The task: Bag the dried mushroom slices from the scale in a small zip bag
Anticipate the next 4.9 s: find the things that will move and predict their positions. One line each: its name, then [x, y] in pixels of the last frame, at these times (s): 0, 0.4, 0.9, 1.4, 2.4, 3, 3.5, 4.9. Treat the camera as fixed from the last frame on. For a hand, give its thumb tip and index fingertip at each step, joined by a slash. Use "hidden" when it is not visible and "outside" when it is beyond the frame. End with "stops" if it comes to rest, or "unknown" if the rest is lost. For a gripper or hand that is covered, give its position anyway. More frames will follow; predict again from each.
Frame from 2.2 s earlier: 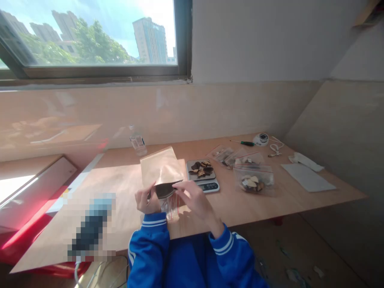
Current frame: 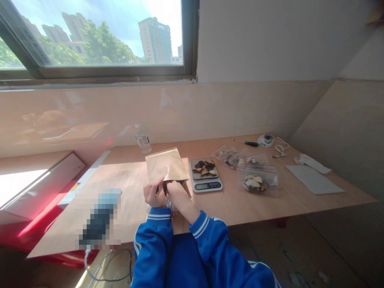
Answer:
small clear zip bag: [176, 205] [176, 205] [176, 205] [176, 205] [174, 200] [176, 198] [177, 203] [193, 193]
single dried mushroom slice: hidden [176, 189] [197, 172] hidden hidden hidden hidden hidden
left hand: [161, 180]/[162, 178] [161, 181]/[162, 178] [160, 180]/[161, 178] [161, 181]/[162, 178] [153, 182]/[153, 177] [168, 196]/[171, 191] [174, 196]/[173, 198] [180, 190]/[183, 194]

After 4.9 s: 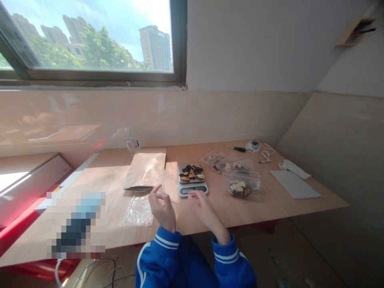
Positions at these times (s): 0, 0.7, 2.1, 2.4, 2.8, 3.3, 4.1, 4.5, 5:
small clear zip bag: [174, 197] [170, 189] [170, 189] [170, 190] [170, 190] [170, 192] [172, 190] [171, 190] [168, 191]
pile of dried mushroom slices: [191, 173] [190, 173] [188, 172] [188, 173] [189, 172] [181, 177] [175, 192] [174, 193] [169, 191]
right hand: [192, 195]/[189, 194] [198, 176]/[195, 173] [183, 179]/[182, 173] [186, 179]/[186, 174] [190, 174]/[192, 173] [174, 180]/[178, 187] [184, 172]/[182, 166] [184, 171]/[182, 172] [185, 169]/[181, 164]

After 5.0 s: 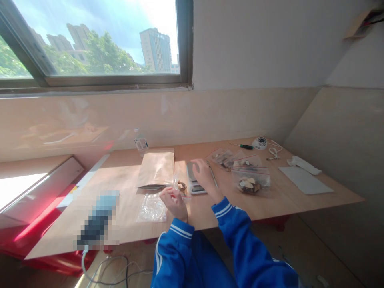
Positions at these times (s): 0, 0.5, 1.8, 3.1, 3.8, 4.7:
small clear zip bag: [181, 188] [180, 188] [187, 191] [205, 193] [205, 194] [202, 196]
pile of dried mushroom slices: [182, 188] [181, 188] [188, 193] [204, 197] [205, 197] [201, 200]
right hand: [195, 167]/[191, 162] [207, 168]/[203, 166] [194, 188]/[192, 181] [227, 185]/[223, 185] [223, 187]/[221, 186] [197, 189]/[196, 189]

